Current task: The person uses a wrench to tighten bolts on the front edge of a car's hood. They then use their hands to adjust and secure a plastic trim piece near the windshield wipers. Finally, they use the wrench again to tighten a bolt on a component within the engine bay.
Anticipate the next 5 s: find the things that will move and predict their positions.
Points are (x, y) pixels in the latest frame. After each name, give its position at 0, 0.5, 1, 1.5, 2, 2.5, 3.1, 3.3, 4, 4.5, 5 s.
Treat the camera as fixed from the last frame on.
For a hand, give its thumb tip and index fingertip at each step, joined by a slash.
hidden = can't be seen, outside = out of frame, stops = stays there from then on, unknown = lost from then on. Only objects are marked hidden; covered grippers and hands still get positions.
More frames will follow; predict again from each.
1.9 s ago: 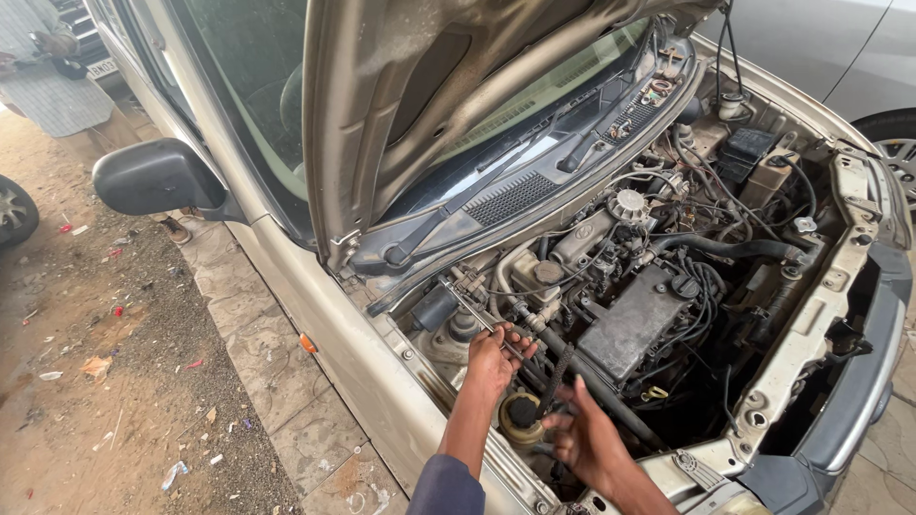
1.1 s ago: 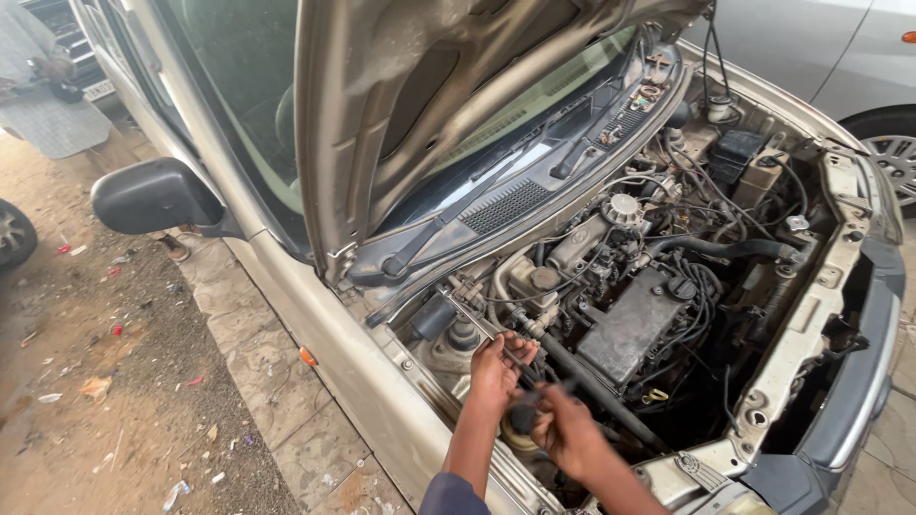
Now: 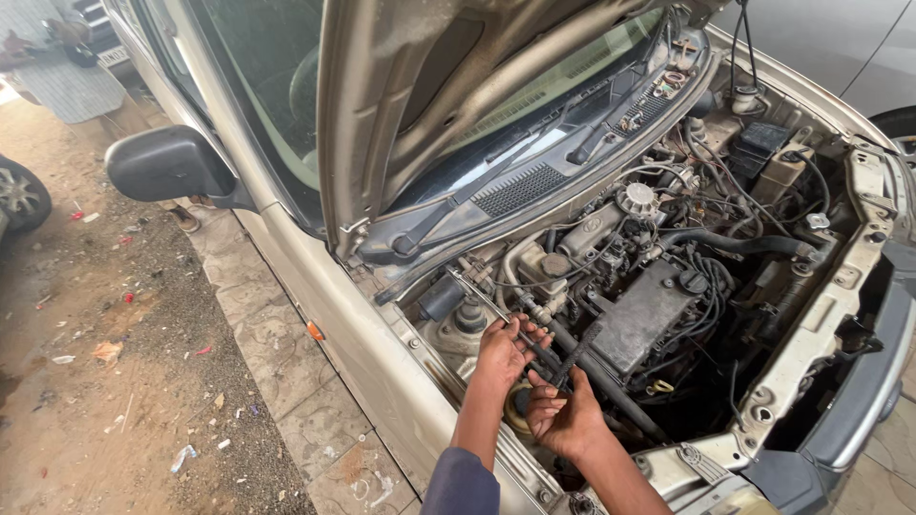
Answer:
right hand: (576, 367)/(536, 375) (591, 348)/(550, 349) (534, 383)/(520, 383) (564, 383)/(571, 376) (542, 366)/(552, 356) (571, 385)/(533, 408) (570, 372)/(569, 379) (586, 382)/(545, 413) (560, 363)/(547, 365) (585, 386)/(528, 402) (548, 388)/(551, 379)

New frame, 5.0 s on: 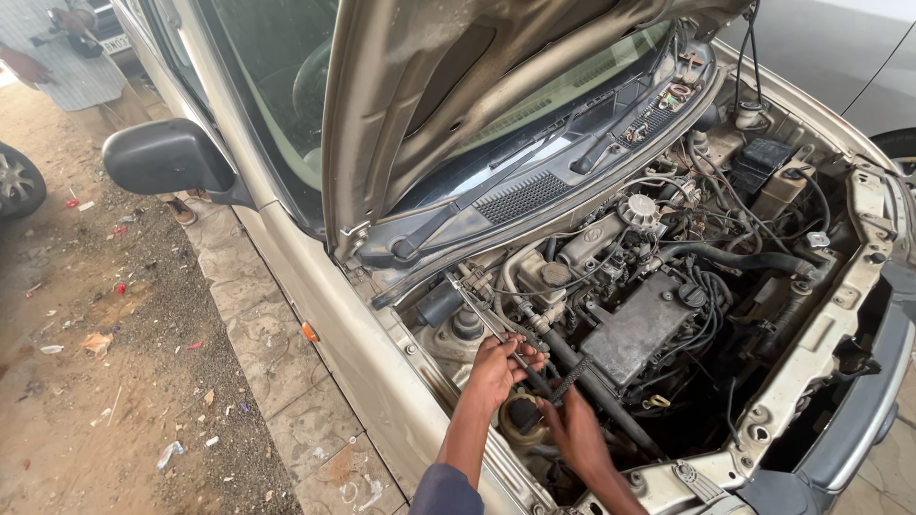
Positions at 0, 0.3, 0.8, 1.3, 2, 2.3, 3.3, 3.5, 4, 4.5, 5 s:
left hand: (511, 336)/(519, 340) (510, 336)/(519, 337) (513, 333)/(522, 332) (511, 327)/(524, 333) (509, 328)/(521, 333) (506, 331)/(519, 334) (504, 325)/(517, 328) (501, 326)/(513, 325) stops
right hand: (543, 398)/(546, 388) (585, 405)/(545, 421) (566, 385)/(523, 394) (559, 388)/(559, 389) (551, 383)/(546, 380) (576, 397)/(558, 422) (565, 411)/(532, 432) (554, 384)/(532, 391) (568, 417)/(541, 437) (534, 399)/(541, 374) (552, 428)/(592, 377)

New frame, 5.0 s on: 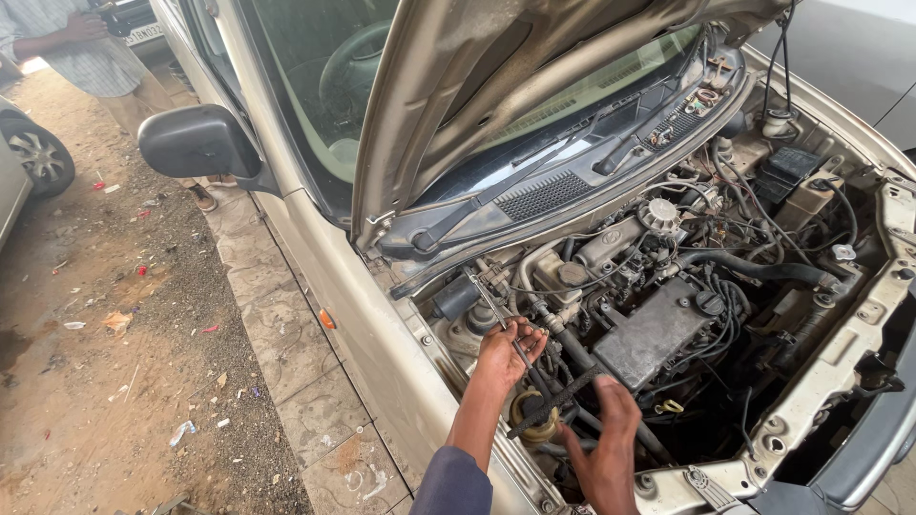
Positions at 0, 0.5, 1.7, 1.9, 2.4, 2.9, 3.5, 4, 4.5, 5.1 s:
T-handle socket wrench: (521, 353) (525, 343) (532, 338) (532, 338) (530, 340) (523, 344) (529, 337) (526, 340) stops
right hand: (563, 428)/(605, 379) (568, 395)/(565, 399) (581, 408)/(582, 377) (570, 396)/(570, 361) (564, 418)/(585, 382) (583, 403)/(580, 418) (592, 397)/(570, 408) (578, 396)/(585, 388) (558, 410)/(576, 395) (558, 417)/(581, 393)

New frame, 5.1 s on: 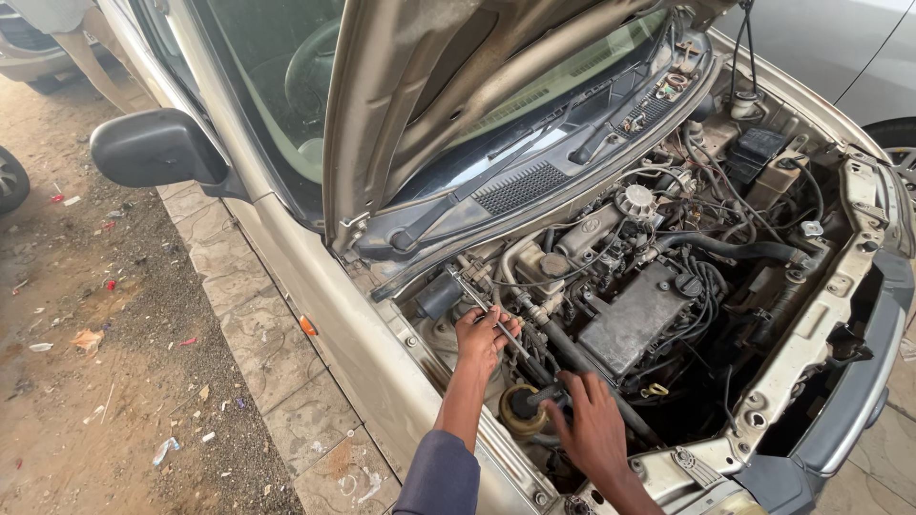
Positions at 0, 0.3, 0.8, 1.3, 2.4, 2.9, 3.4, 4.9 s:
right hand: (547, 407)/(568, 382) (580, 377)/(561, 413) (557, 408)/(549, 364) (553, 394)/(568, 388) (563, 402)/(579, 399) (584, 375)/(575, 383) (558, 377)/(570, 371) (557, 373)/(558, 364)

